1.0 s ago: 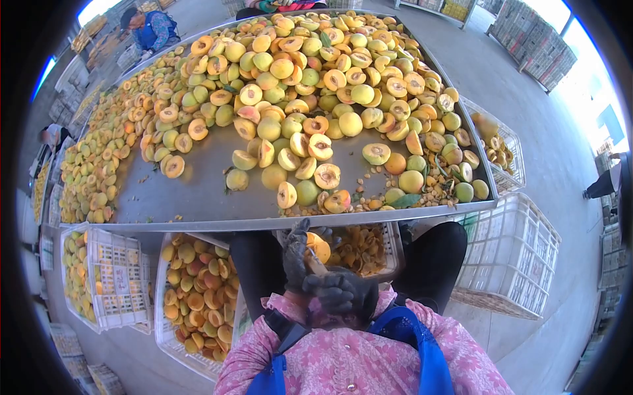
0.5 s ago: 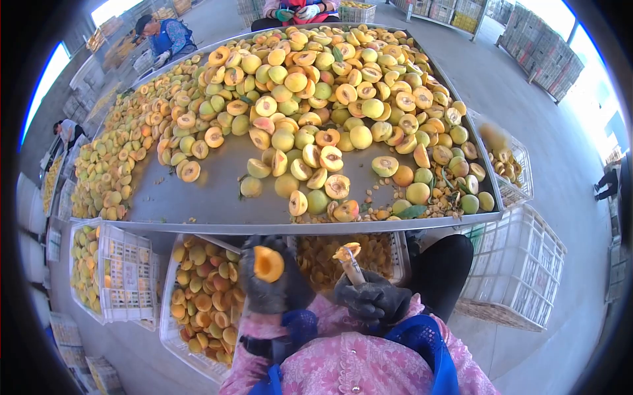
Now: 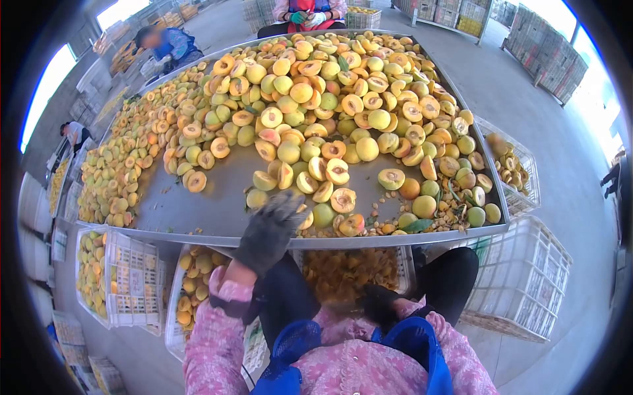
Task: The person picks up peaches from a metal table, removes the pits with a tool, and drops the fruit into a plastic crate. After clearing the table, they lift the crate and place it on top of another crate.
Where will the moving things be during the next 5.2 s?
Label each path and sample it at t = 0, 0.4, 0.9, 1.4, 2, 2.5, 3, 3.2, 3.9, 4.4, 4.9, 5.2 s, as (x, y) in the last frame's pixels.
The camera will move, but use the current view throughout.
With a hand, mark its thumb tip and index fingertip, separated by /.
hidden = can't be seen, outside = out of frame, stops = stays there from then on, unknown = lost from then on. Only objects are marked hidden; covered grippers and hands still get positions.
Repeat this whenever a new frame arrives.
metal pitting tool: (362, 277) (365, 273) (348, 275) (343, 278) (337, 275) (336, 277) (332, 286) (333, 291) (357, 289) (356, 290) (355, 278) (331, 275)
yellow peach half: (305, 218) (298, 222) (326, 258) (328, 269) (331, 265) (329, 267) (327, 278) (329, 280) (324, 274) hidden hidden hidden
greenish-yellow peach half: (257, 199) (257, 199) (257, 199) (257, 199) (257, 199) (257, 199) (257, 199) (257, 199) (257, 199) (257, 199) (261, 217) (299, 252)
left hand: (289, 230)/(297, 215) (297, 221)/(298, 206) (325, 256)/(330, 239) (317, 251)/(336, 246) (319, 252)/(332, 241) (316, 251)/(331, 244) (334, 276)/(335, 264) (332, 274)/(334, 264) (332, 266)/(334, 261) (231, 230)/(219, 220) (248, 202)/(270, 200) (294, 241)/(308, 233)
right hand: (359, 307)/(354, 302) (362, 295)/(361, 289) (341, 295)/(345, 294) (334, 302)/(338, 288) (335, 309)/(330, 308) (330, 297)/(322, 294) (333, 311)/(331, 304) (334, 316)/(329, 311) (365, 313)/(351, 307) (349, 305)/(347, 292) (354, 305)/(352, 292) (327, 300)/(329, 294)

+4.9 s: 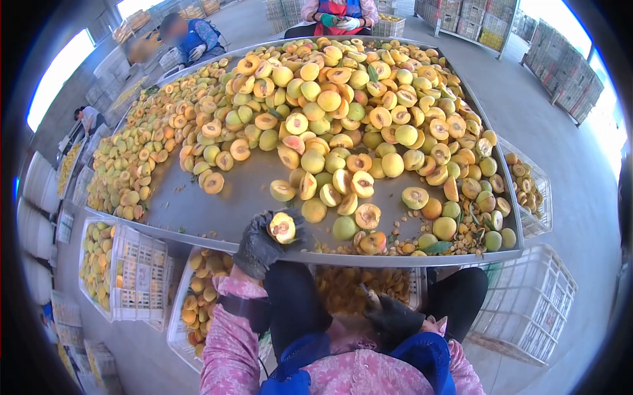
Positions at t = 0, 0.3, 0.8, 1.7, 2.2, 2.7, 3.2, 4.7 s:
metal pitting tool: (371, 295) (351, 293) (350, 286) (350, 301) (366, 317) (379, 301) (378, 300) (353, 292)
greenish-yellow peach half: (282, 228) (319, 269) (341, 283) (346, 293) (355, 295) hidden hidden hidden
yellow peach half: (283, 191) (283, 191) (283, 191) (283, 191) (283, 191) (283, 191) (292, 201) (351, 303)
left hand: (269, 212)/(293, 213) (316, 258)/(331, 249) (329, 264)/(352, 262) (342, 273)/(351, 271) (354, 276)/(364, 276) (230, 264)/(225, 256) (298, 202)/(294, 195) (328, 272)/(348, 261)
right hand: (368, 322)/(366, 308) (346, 318)/(347, 312) (340, 311)/(337, 285) (345, 323)/(343, 312) (379, 332)/(363, 332) (379, 326)/(378, 320) (372, 318)/(374, 311) (343, 312)/(340, 290)

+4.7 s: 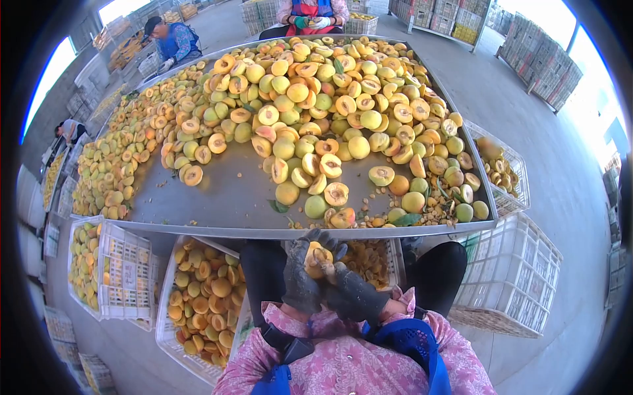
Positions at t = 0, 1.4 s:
left hand: (300, 243)/(318, 232) (295, 251)/(308, 242)
right hand: (319, 288)/(314, 266) (322, 299)/(321, 300)

